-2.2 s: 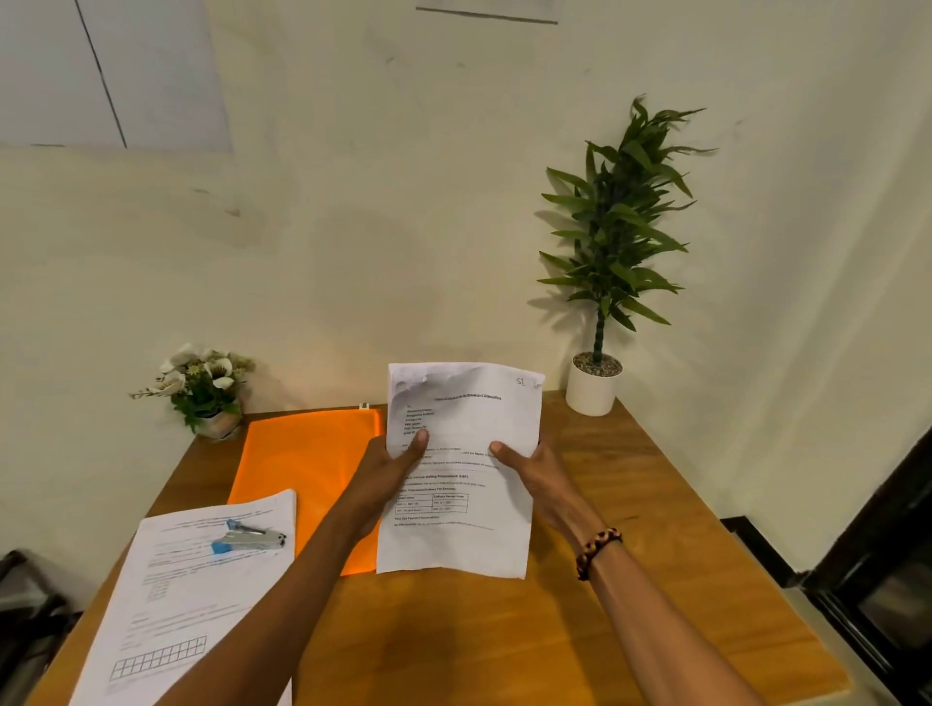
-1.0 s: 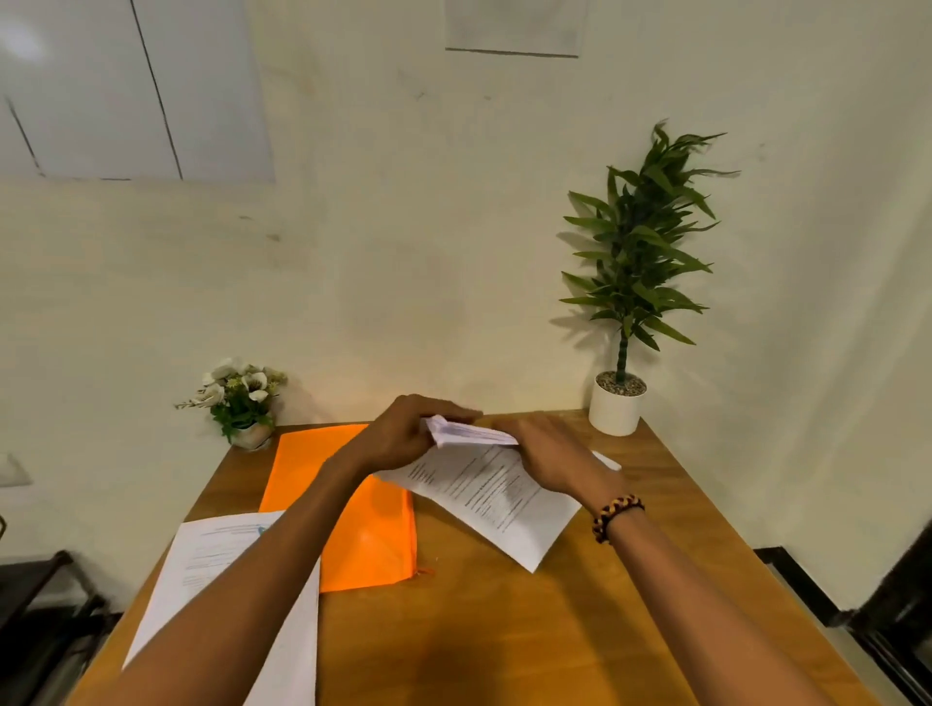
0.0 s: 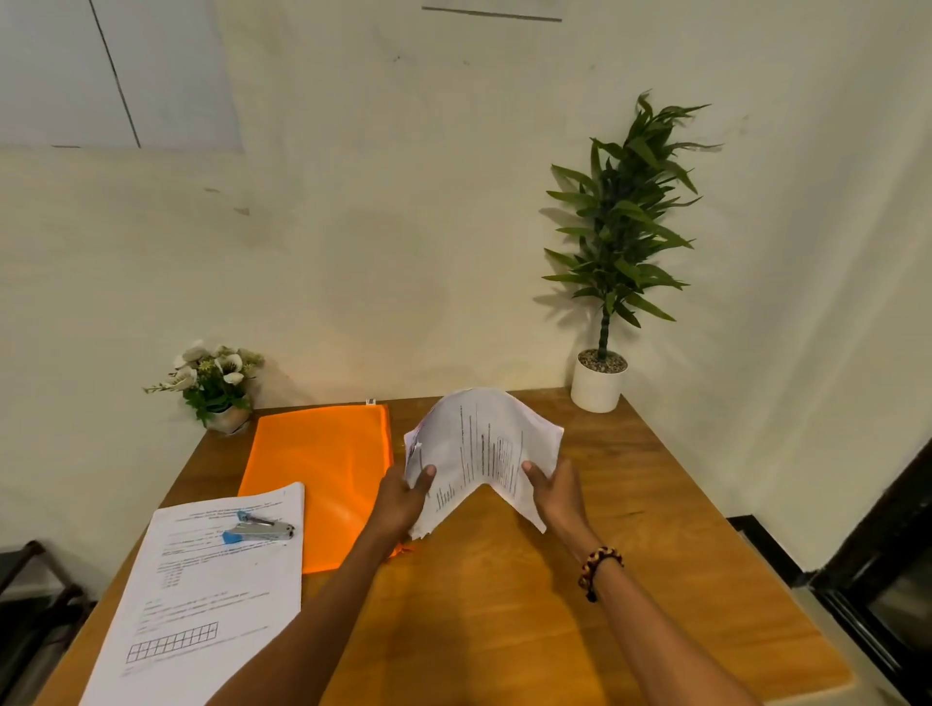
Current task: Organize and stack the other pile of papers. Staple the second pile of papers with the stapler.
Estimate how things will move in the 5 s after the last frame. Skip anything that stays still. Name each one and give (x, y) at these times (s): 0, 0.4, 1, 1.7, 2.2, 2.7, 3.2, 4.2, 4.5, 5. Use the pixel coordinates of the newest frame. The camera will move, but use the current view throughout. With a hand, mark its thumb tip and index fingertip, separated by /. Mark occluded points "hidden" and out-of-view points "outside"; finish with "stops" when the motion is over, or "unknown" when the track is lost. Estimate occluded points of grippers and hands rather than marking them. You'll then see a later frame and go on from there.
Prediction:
white paper packet with printed table: (482, 444) (479, 471) (474, 483) (400, 490) (320, 551) (306, 592) (237, 627) (185, 701) (187, 705) outside
small blue and silver stapler: (259, 528) (259, 528) (259, 528) (259, 528) hidden hidden hidden (247, 513) (264, 524) (278, 536)
left hand: (440, 464)/(432, 457) (407, 464)/(412, 462) (392, 480)/(403, 474) (299, 491)/(302, 484) (202, 499)/(222, 512) (188, 510)/(219, 509) (155, 524)/(184, 525) (206, 548)/(205, 568) (248, 557)/(239, 577) (258, 567)/(248, 588)
right hand: (521, 462)/(531, 460) (536, 477)/(543, 461) (530, 498)/(529, 477) (448, 526)/(453, 501) (387, 496)/(399, 474) (329, 476)/(321, 453) (308, 473)/(313, 466) (252, 506)/(245, 513) (259, 507)/(257, 518) (276, 520)/(286, 531)

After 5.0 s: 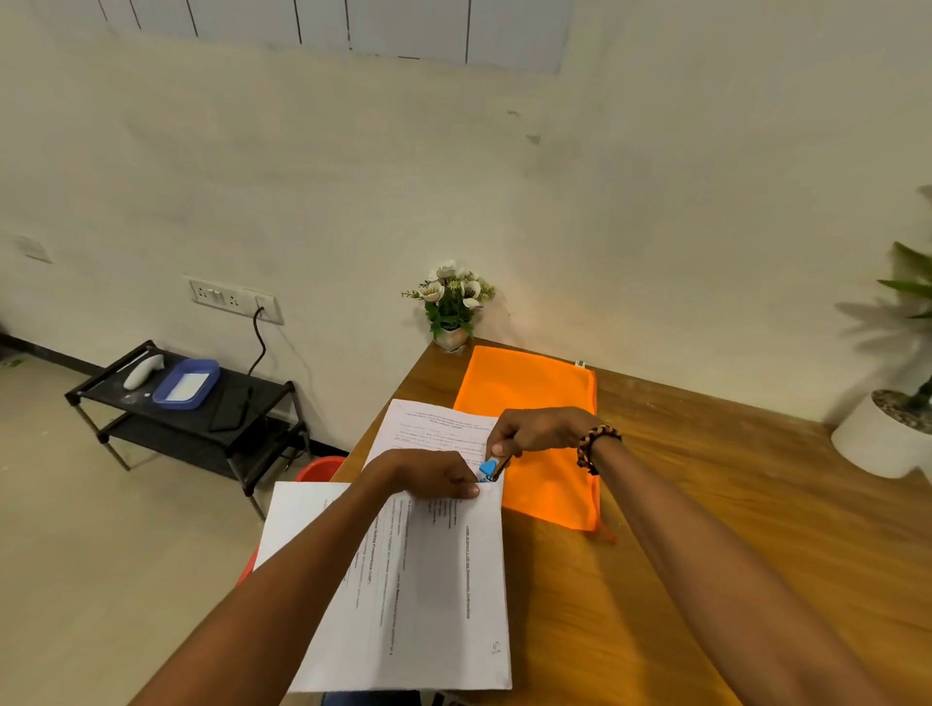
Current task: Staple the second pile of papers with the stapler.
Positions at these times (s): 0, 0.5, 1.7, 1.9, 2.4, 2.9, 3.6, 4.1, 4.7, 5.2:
white paper packet with printed table: (400, 582) (397, 589) (393, 586) (393, 590) (410, 608) (419, 561) (426, 506) (432, 505) (476, 489) (682, 544)
small blue and silver stapler: (494, 466) (497, 479) (499, 514) (499, 516) (500, 519) (509, 446) (495, 410) (492, 418) (557, 429) (781, 496)
left hand: (477, 488)/(461, 500) (481, 498)/(471, 512) (489, 513)/(471, 523) (488, 512)/(478, 521) (485, 515)/(479, 526) (471, 444)/(471, 445) (389, 410)/(394, 415) (400, 413)/(397, 410) (414, 402)/(409, 396) (629, 453)/(627, 444)
right hand: (497, 452)/(499, 464) (464, 468)/(500, 484) (488, 506)/(505, 515) (485, 515)/(507, 523) (490, 514)/(495, 525) (498, 472)/(502, 460) (481, 423)/(497, 422) (483, 429)/(499, 429) (516, 435)/(518, 422) (709, 493)/(710, 486)

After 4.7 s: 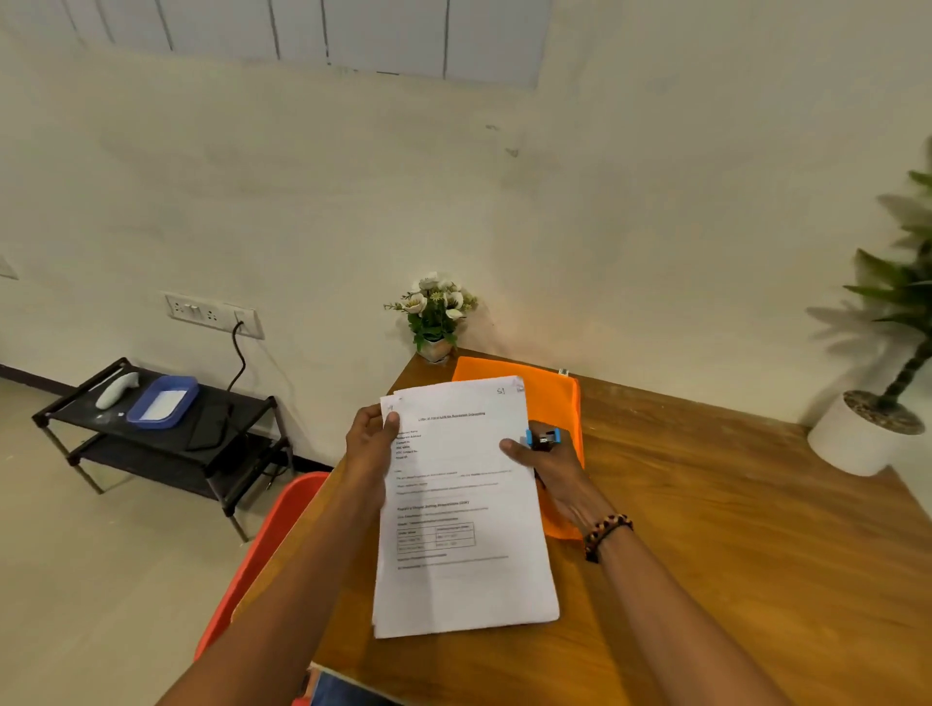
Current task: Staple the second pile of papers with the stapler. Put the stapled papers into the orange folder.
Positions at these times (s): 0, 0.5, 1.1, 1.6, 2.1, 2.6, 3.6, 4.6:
white paper packet with printed table: (462, 502) (668, 551) (855, 620) (846, 610) stops
small blue and silver stapler: (542, 438) (766, 499) (892, 572) (849, 559) (862, 581) stops
orange zip folder: (542, 408) (542, 408) (542, 408) (542, 408) (542, 408) (542, 408) (513, 473) (506, 496)
left hand: (398, 415)/(393, 409) (614, 461)/(611, 451) (746, 506)/(727, 486) (723, 478)/(716, 461) (589, 473)/(581, 458) (590, 553)/(579, 500) (584, 589)/(601, 545) (598, 560)/(584, 488)
right hand: (502, 446)/(503, 432) (692, 497)/(694, 491) (880, 583)/(914, 574) (815, 559)/(855, 554) (614, 550)/(625, 538) (596, 571)/(600, 574) (592, 485)/(597, 489) (619, 473)/(626, 482)

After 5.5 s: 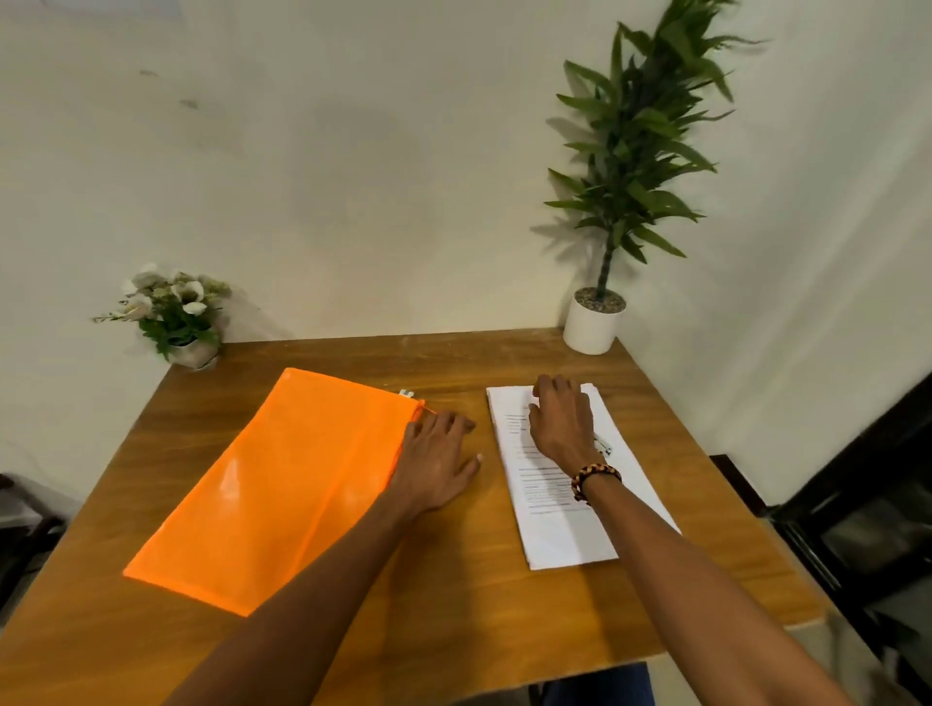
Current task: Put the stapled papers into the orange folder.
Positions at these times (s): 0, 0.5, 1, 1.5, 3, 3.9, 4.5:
white paper packet with printed table: (561, 477) (561, 477) (561, 477) (571, 463) (494, 460) (477, 467) (466, 508)
small blue and silver stapler: (600, 447) (564, 395) (525, 382) (490, 371) stops
orange zip folder: (284, 488) (284, 488) (284, 488) (284, 488) (284, 488) (284, 488) (261, 490)
left hand: (482, 455)/(471, 425) (537, 453)/(518, 417) (533, 450)/(512, 423) (533, 451)/(508, 413) (437, 398)/(436, 390) (367, 407)/(376, 415) (345, 445)/(338, 458)
right hand: (537, 408)/(540, 395) (578, 424)/(568, 384) (483, 375)/(472, 356) (554, 402)/(557, 382) (524, 424)/(548, 414) (527, 435)/(526, 427) (502, 457)/(504, 451)

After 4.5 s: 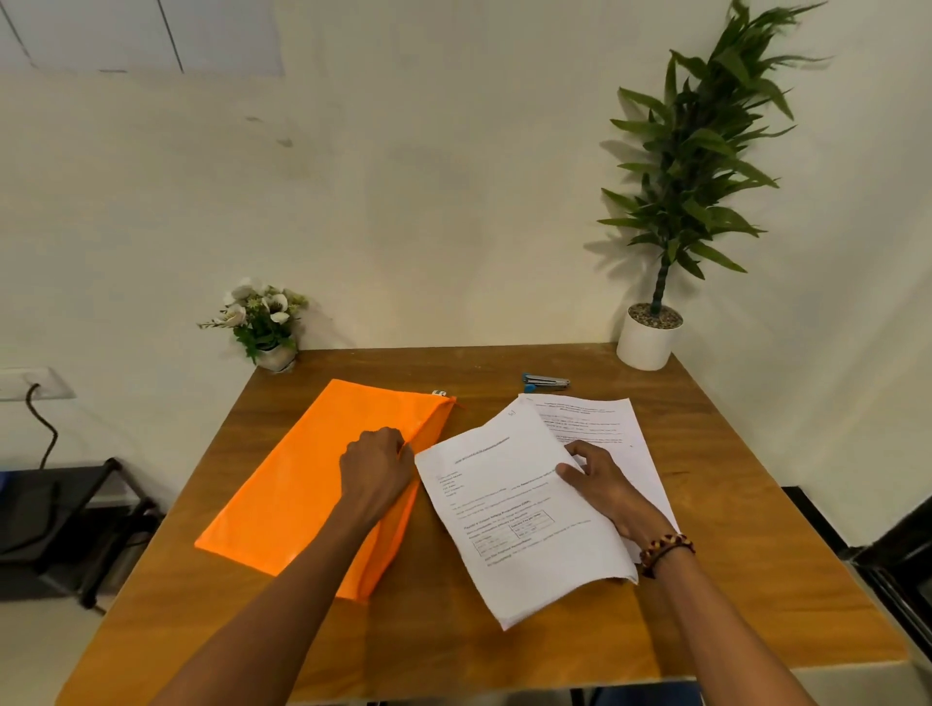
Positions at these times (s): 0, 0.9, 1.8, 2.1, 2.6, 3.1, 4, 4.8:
white paper packet with printed table: (520, 507) (490, 481) (482, 484) (468, 486) (410, 492) (384, 490) (388, 474) (388, 474)
white paper packet with printed grid: (612, 451) (612, 451) (612, 451) (612, 451) (612, 451) (612, 451) (612, 451) (566, 474)
orange zip folder: (332, 480) (391, 481) (391, 485) (396, 483) (402, 492) (403, 490) (392, 481) (392, 481)
left hand: (407, 443)/(400, 456) (459, 453)/(459, 429) (444, 426)/(440, 422) (363, 468)/(354, 447) (350, 456)/(352, 445) (359, 463)/(350, 442) (425, 447)/(424, 432) (532, 455)/(531, 436)
right hand: (554, 464)/(556, 459) (538, 449)/(546, 439) (525, 464)/(527, 457) (528, 463)/(530, 455) (461, 466)/(464, 449) (466, 482)/(448, 480) (538, 439)/(537, 454) (607, 463)/(607, 463)

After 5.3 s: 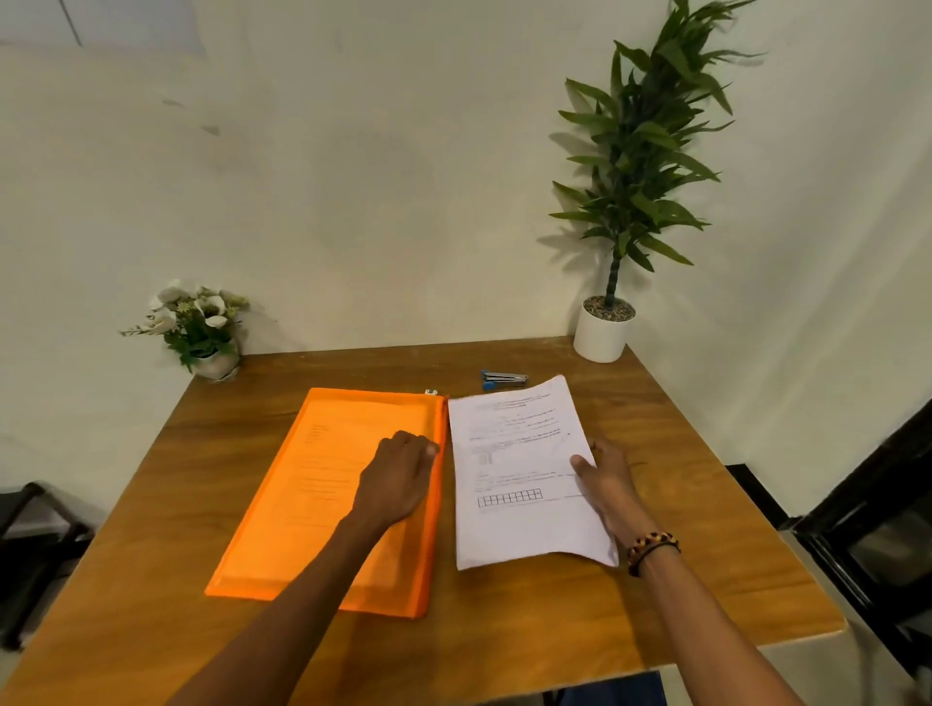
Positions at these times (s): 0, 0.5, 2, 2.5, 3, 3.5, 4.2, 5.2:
white paper packet with printed grid: (524, 475) (526, 489) (467, 496) (463, 478) (449, 485) (463, 483) (470, 498) (451, 499)
orange zip folder: (342, 495) (338, 494) (361, 506) (360, 499) (360, 502) (361, 503) (363, 503) (368, 513)
left hand: (436, 446)/(438, 446) (414, 456)/(404, 471) (345, 447)/(336, 445) (307, 459)/(300, 450) (293, 452)/(296, 447) (295, 453)/(298, 449) stops
right hand: (575, 457)/(572, 448) (567, 470)/(563, 465) (494, 468)/(488, 466) (501, 465)/(498, 460) (459, 464)/(460, 458) (499, 460)/(504, 443) (519, 503)/(529, 492) (447, 502)/(451, 518)

